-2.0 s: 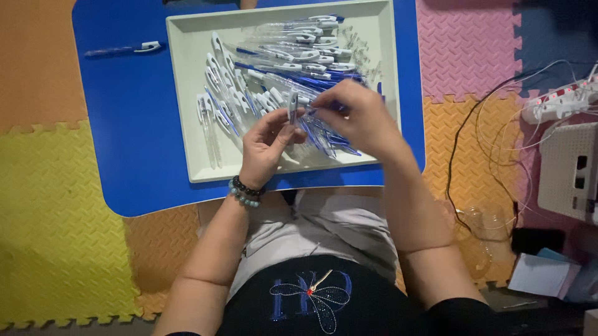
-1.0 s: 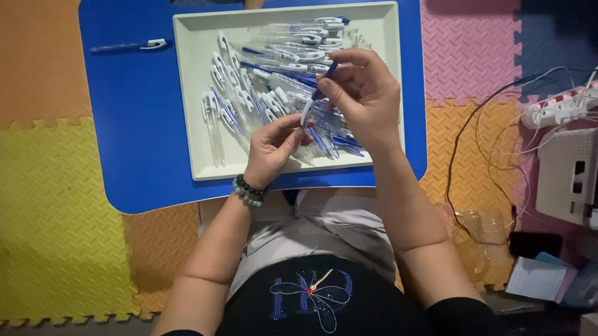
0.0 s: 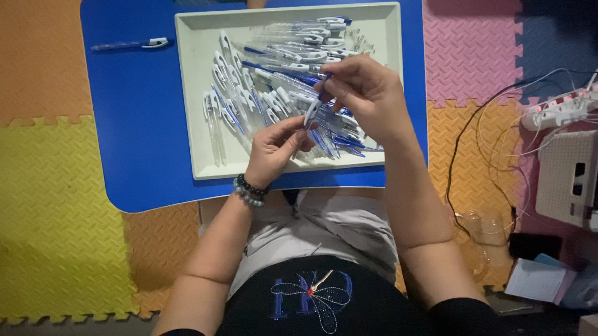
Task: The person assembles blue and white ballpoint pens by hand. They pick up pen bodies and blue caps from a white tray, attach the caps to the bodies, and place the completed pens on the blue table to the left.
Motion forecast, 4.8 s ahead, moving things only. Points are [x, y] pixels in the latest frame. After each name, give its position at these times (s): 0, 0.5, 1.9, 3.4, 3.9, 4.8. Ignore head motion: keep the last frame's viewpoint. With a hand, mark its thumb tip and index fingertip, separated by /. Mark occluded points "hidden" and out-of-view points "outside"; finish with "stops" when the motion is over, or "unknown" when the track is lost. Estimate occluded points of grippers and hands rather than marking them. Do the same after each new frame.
clear pen body with white clip: [309, 119] [310, 119] [307, 118] [296, 113] [126, 69] [132, 65]
left hand: [304, 135]/[310, 119] [304, 134]/[311, 119] [302, 134]/[308, 119] [294, 123]/[294, 93] [123, 78]/[135, 57] [216, 112]/[203, 103]
right hand: [326, 85]/[325, 73] [325, 78]/[334, 74] [318, 89]/[321, 88] [331, 83]/[329, 77] [360, 89]/[359, 86] [347, 136]/[345, 129]

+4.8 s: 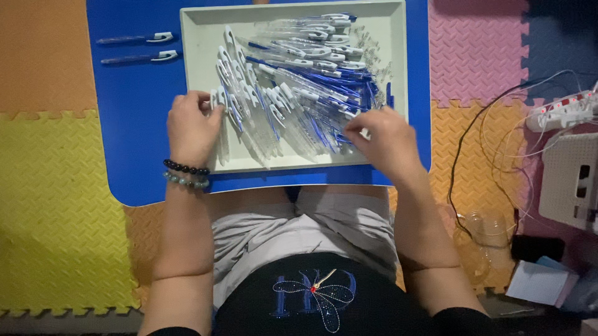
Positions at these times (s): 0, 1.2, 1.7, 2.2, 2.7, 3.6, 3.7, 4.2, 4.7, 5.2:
clear pen body with white clip: [223, 123] hidden hidden [231, 140] [205, 112] hidden hidden hidden hidden hidden
clear pen body with white clip: hidden hidden hidden hidden [265, 148] [267, 151] [273, 132] [286, 128] [293, 111] [295, 108]
left hand: [220, 108]/[208, 98] [219, 101]/[217, 90] [227, 113]/[229, 104] [232, 128]/[230, 111] [212, 109]/[207, 89] [234, 123]/[224, 103] [235, 124]/[225, 104] [261, 128]/[274, 117] [279, 140]/[282, 127] [290, 131]/[293, 113]
right hand: [351, 134]/[349, 127] [285, 136]/[289, 134] [282, 139]/[285, 138] [290, 119]/[289, 113] [262, 145]/[255, 139] [271, 139]/[265, 131] [278, 130]/[274, 123] [300, 102]/[300, 93] [304, 105]/[302, 78] [301, 109]/[325, 108]

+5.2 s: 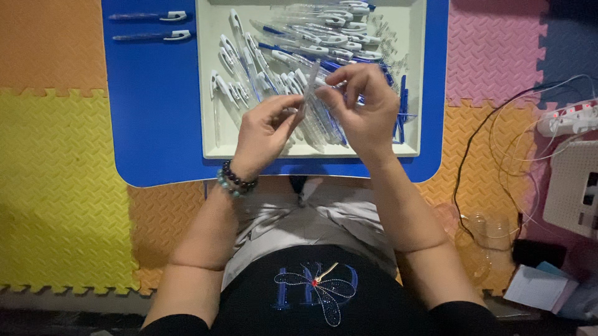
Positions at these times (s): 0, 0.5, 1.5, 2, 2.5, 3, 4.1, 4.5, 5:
clear pen body with white clip: [309, 93] [317, 97] [432, 6] [415, 13] [423, 15] [430, 17] [358, 72] [348, 65] [334, 73]
left hand: [303, 117]/[306, 99] [310, 114]/[311, 96] [292, 99]/[298, 86] [284, 95]/[289, 82] [284, 97]/[290, 85] [281, 97]/[286, 87] [311, 100]/[315, 84] [271, 80]/[295, 67] [275, 64]/[330, 64]
right hand: [317, 93]/[342, 94] [310, 106]/[332, 97] outside outside/[482, 15] outside outside/[494, 2] [372, 62]/[385, 41] [375, 57]/[383, 49] [373, 44]/[375, 45]

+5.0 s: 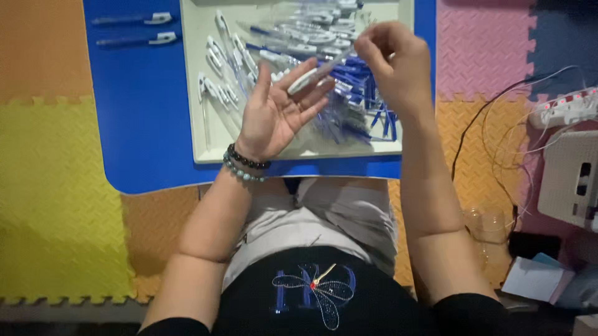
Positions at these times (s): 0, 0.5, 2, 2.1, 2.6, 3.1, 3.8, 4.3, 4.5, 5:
clear pen body with white clip: [322, 70] [324, 65] [277, 76] [277, 77] [279, 80] [288, 87] [311, 103] [305, 99] [294, 88] [287, 60]
blue ink refill: hidden hidden [361, 118] [354, 113] [336, 107] [335, 111] [316, 105] [327, 110] [335, 109] [360, 104]
left hand: [262, 62]/[318, 60] [277, 71]/[316, 65] [284, 84]/[275, 70] [285, 85]/[276, 71] [284, 85]/[276, 70] [295, 92]/[287, 76] [321, 110]/[313, 94] [314, 105]/[305, 90] [302, 94]/[291, 79] [298, 70]/[292, 57]
right hand: [361, 39]/[363, 40] [361, 47]/[366, 46] [390, 131]/[389, 127] [384, 128]/[383, 123] [363, 120]/[361, 117] [358, 121]/[355, 118] [341, 117]/[360, 114] [345, 117]/[365, 119] [349, 113]/[367, 116] [386, 111]/[393, 113]

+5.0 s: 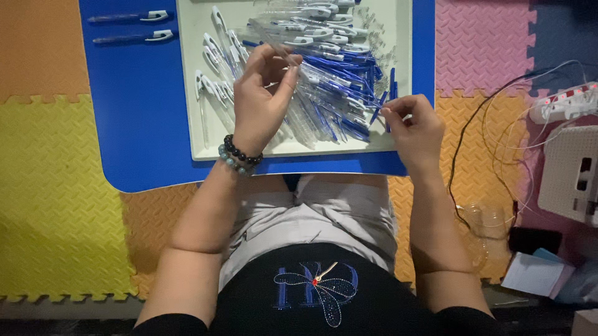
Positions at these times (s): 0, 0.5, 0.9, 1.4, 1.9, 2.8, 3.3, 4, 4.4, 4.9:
clear pen body with white clip: [285, 58] [313, 56] [292, 59] [311, 70] [271, 84] [316, 106] [272, 83] [188, 80] [233, 90] [280, 105]
blue ink refill: hidden hidden hidden hidden hidden hidden hidden hidden [276, 63] [320, 65]
left hand: [296, 68]/[290, 55] [311, 82]/[305, 76] [297, 81]/[285, 75] [316, 96]/[301, 87] [270, 83]/[239, 56] [322, 115]/[318, 94] [268, 86]/[266, 67] [178, 75]/[179, 55] [230, 89]/[229, 70] [281, 107]/[284, 91]
right hand: [386, 109]/[392, 111] [387, 108]/[392, 110] [379, 108]/[384, 106] [320, 103]/[320, 95] [364, 83]/[374, 86] [317, 94]/[329, 88] [348, 92]/[347, 88] [256, 98]/[263, 95] [303, 60]/[304, 65] [362, 34]/[369, 34]

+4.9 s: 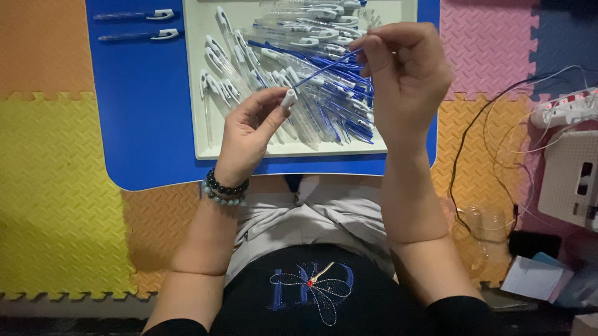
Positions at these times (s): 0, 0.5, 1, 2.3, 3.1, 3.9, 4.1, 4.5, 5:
clear pen body with white clip: [285, 106] [292, 108] [269, 102] [312, 104] [290, 97] [304, 120] [310, 117] stops
blue ink refill: [327, 68] [306, 85] hidden hidden hidden hidden hidden hidden hidden
left hand: [286, 109]/[289, 93] [293, 112]/[297, 93] [273, 100]/[268, 77] [314, 103]/[317, 86] [291, 98]/[290, 80] [309, 116]/[315, 97] [312, 119]/[318, 101] stops
right hand: [370, 38]/[376, 38] [317, 71]/[313, 69] [391, 75]/[391, 74] [357, 59]/[356, 63] [343, 128]/[348, 118] [338, 86]/[342, 66] [341, 77]/[352, 61] [332, 81]/[344, 66] [337, 80]/[341, 66]

